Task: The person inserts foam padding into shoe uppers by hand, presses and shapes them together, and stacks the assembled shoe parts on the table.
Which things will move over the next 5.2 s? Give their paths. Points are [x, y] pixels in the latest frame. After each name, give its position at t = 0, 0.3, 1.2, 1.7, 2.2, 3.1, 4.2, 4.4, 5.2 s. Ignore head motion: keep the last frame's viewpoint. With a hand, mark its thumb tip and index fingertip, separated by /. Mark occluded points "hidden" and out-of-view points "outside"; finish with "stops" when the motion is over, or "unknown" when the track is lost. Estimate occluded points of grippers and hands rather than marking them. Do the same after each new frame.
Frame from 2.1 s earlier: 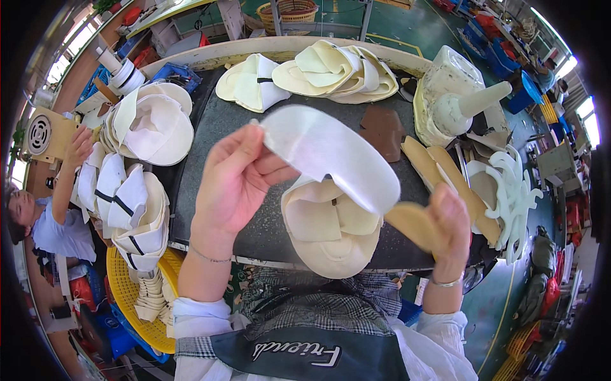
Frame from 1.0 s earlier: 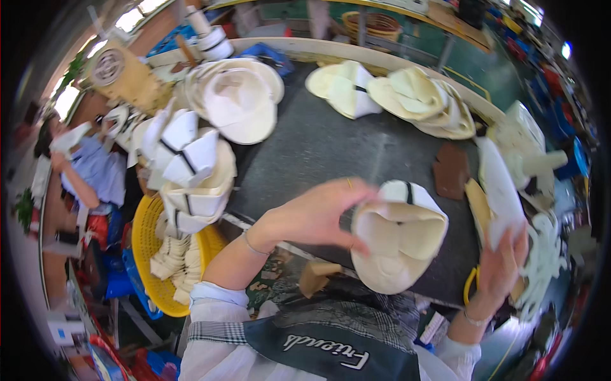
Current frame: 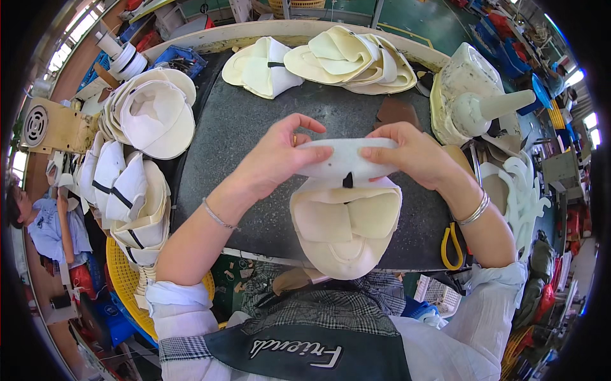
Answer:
cream shoe upper with black heel stripe: [345, 227] [344, 229] [345, 228] [350, 224] [341, 137] [317, 66] stops
cream shoe upper with black heel stripe: [262, 68] [262, 68] [262, 68] [262, 68] [262, 68] [321, 204] [310, 207] stops
white foam heel pad: [347, 158] [350, 186] [349, 182] [354, 184] hidden hidden hidden hidden hidden
white foam heel pad: hidden hidden hidden hidden hidden hidden [418, 195] [372, 163] [390, 199]
left hand: [329, 155]/[323, 137] [331, 181]/[324, 163] [334, 201]/[338, 178] [312, 208]/[318, 193] [260, 88]/[248, 73] [365, 221]/[373, 194] [417, 227]/[420, 204] [397, 197]/[397, 171] [381, 249]/[387, 210]
right hand: [360, 156]/[361, 152] [366, 181]/[377, 168] [363, 201]/[360, 178] [351, 210]/[341, 192] [366, 88]/[369, 78] [473, 198]/[477, 196] [452, 219]/[448, 218] [422, 215]/[415, 212] [416, 223]/[413, 228]

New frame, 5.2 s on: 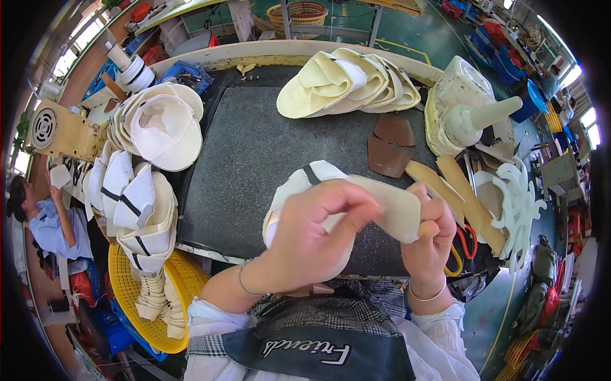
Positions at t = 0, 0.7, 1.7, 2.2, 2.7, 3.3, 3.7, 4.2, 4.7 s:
cream shoe upper with black heel stripe: [304, 205] [304, 205] [304, 205] [304, 205] [304, 250] [303, 255] [302, 249] [272, 74] [272, 74]
stack of cream shoe uppers with black stripes: [132, 208] [132, 208] [132, 208] [132, 208] [132, 208] [132, 208] [132, 208] [132, 208] [159, 167]
white foam heel pad: [384, 205] [302, 144] [389, 191] [331, 198] [322, 213] [318, 203] [292, 205] hidden hidden
tan backing paper: hidden [386, 274] [262, 300] stops
left hand: [377, 251]/[381, 215] [271, 171]/[278, 158] [242, 312]/[292, 229] [313, 189]/[305, 172] [303, 215]/[304, 202] [299, 211]/[311, 197] [256, 232]/[263, 211] [105, 179]/[84, 182] [121, 173]/[127, 172]
right hand: [408, 226]/[407, 232] [406, 262]/[384, 224] [429, 201]/[413, 180] [354, 194]/[360, 178] [335, 207]/[350, 186] [326, 212]/[327, 199] [338, 198]/[337, 195] [198, 154]/[213, 152] [188, 142]/[194, 126]

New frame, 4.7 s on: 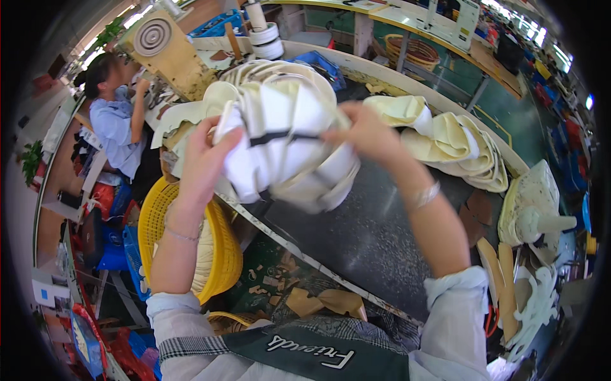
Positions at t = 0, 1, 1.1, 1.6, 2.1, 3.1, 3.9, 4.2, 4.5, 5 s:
stack of cream shoe uppers with black stripes: [286, 145] [338, 135] stops
cream shoe upper with black heel stripe: hidden [410, 265] [415, 266] [440, 251] [440, 251] [440, 251] [440, 251] [440, 251] [412, 273] [405, 288]
white foam heel pad: hidden [485, 264] [485, 264] [478, 267] [489, 277] [475, 301] [426, 235] [487, 259] [503, 255] [426, 238]
tan backing paper: hidden hidden hidden hidden hidden hidden [430, 313] [388, 310] [342, 303] [342, 303]
left hand: [242, 129]/[244, 130] [395, 227]/[406, 212] [399, 225]/[408, 211] [433, 265]/[455, 238] [484, 298]/[496, 280] [458, 330]/[473, 311] [410, 184]/[418, 191] [435, 325]/[482, 289] [395, 244]/[423, 226] [431, 229]/[427, 210]
right hand: [324, 137]/[329, 124] [486, 283]/[502, 268] [488, 301]/[499, 293] [484, 298]/[490, 299] [500, 307]/[496, 308] [464, 316]/[469, 322] [446, 327]/[456, 329] [481, 298]/[488, 274] [508, 278]/[512, 268] [443, 244]/[442, 235]

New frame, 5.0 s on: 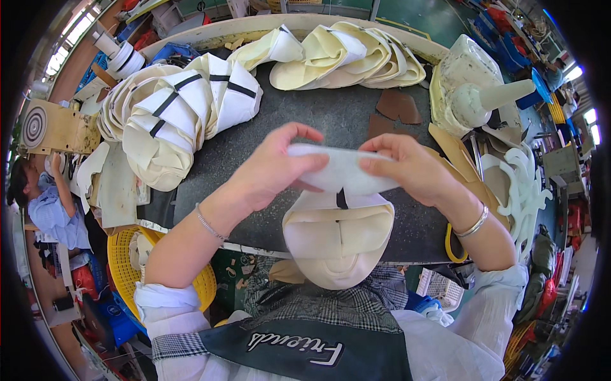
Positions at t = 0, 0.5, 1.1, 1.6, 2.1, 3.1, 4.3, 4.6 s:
cream shoe upper with black heel stripe: [338, 236] [339, 242] [334, 243] [219, 36] [297, 50] stops
cream shoe upper with black heel stripe: [158, 145] [158, 145] [158, 145] [160, 135] [169, 140] [327, 171] stops
white foam heel pad: [342, 169] [342, 209] [334, 208] hidden hidden hidden hidden hidden
white foam heel pad: hidden hidden hidden hidden hidden [431, 170] [452, 151] [469, 187]
left hand: [330, 159]/[323, 139] [323, 211]/[332, 194] [304, 218]/[321, 207] [165, 127]/[143, 103] [146, 125]/[139, 112] [326, 175]/[331, 156] [424, 199]/[417, 163] [462, 224]/[475, 191]
right hand: [360, 169]/[360, 158] [355, 202]/[366, 174] [368, 215]/[356, 201] [283, 32]/[290, 26] [253, 58]/[241, 40] [443, 195]/[451, 193] [493, 213]/[483, 218] [499, 230]/[487, 239]

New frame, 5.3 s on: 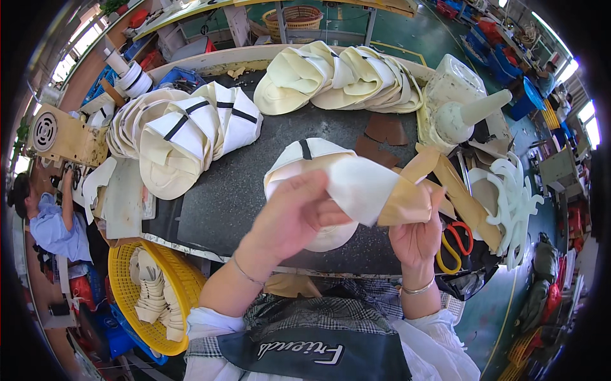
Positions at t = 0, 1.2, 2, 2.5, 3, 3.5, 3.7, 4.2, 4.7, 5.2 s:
cream shoe upper with black heel stripe: [309, 190] [309, 190] [316, 255] [315, 261] [314, 269] [286, 73] [274, 75] stops
cream shoe upper with black heel stripe: [172, 152] [172, 152] [172, 152] [172, 152] [172, 152] [172, 152] [162, 157] [301, 214] [306, 200] [306, 200]
white foam heel pad: [361, 189] [336, 204] [336, 223] [324, 219] [317, 233] hidden hidden hidden hidden hidden
white foam heel pad: hidden hidden hidden hidden hidden hidden hidden hidden [371, 170] [376, 202]
tan backing paper: [409, 190] [413, 170] [413, 170] [413, 170] [413, 170] [413, 170] [413, 170] hidden hidden hidden
left hand: [309, 167]/[336, 168] [315, 193]/[309, 171] [305, 233]/[323, 210] [311, 223]/[321, 210] [283, 239]/[282, 231] [157, 145]/[156, 126] [138, 150]/[131, 133] [252, 186]/[248, 164] [374, 204]/[378, 179] [373, 249]/[384, 223]
right hand: [443, 192]/[425, 204] [353, 202]/[359, 179] [337, 224]/[347, 196] [333, 224]/[332, 218] [358, 247]/[355, 236] [297, 60]/[302, 59] [220, 134]/[206, 121] [382, 163]/[373, 142] [401, 200]/[397, 196] [388, 233]/[388, 241]

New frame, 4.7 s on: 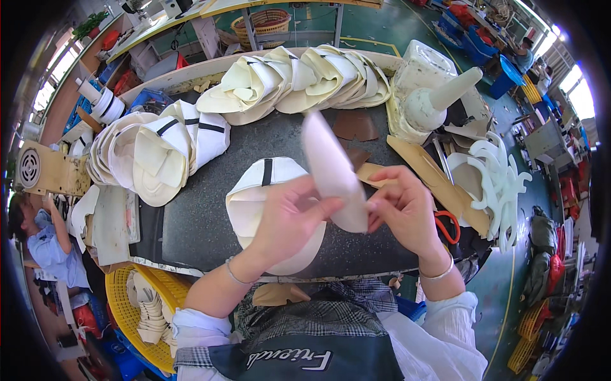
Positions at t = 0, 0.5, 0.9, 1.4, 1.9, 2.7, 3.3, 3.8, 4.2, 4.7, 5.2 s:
cream shoe upper with black heel stripe: [273, 213] [273, 213] [273, 213] [273, 213] [273, 213] [273, 213] [288, 250] [290, 249] [293, 252] [296, 255] [232, 166]
white foam heel pad: [334, 171] [341, 204] [351, 218] [254, 211] [347, 240] [278, 185] [280, 214] [287, 210] [284, 212] [293, 222] hidden
left hand: [340, 207]/[342, 180] [344, 252]/[351, 226] [331, 268]/[340, 248] [205, 183]/[219, 191] [302, 295]/[312, 269] [253, 185]/[248, 166] [258, 210]/[259, 199] [264, 229]/[267, 209] [278, 232]/[283, 213] [262, 230]/[273, 221] [166, 161]/[156, 143]
right hand: [370, 199]/[366, 195] [357, 235]/[359, 242] [330, 249]/[344, 256] [393, 272]/[410, 271] [385, 213]/[363, 205] [301, 167]/[306, 173] [294, 205]/[307, 205] [302, 198]/[338, 192] [303, 225]/[291, 210] [329, 229]/[326, 221] [267, 108]/[272, 105]

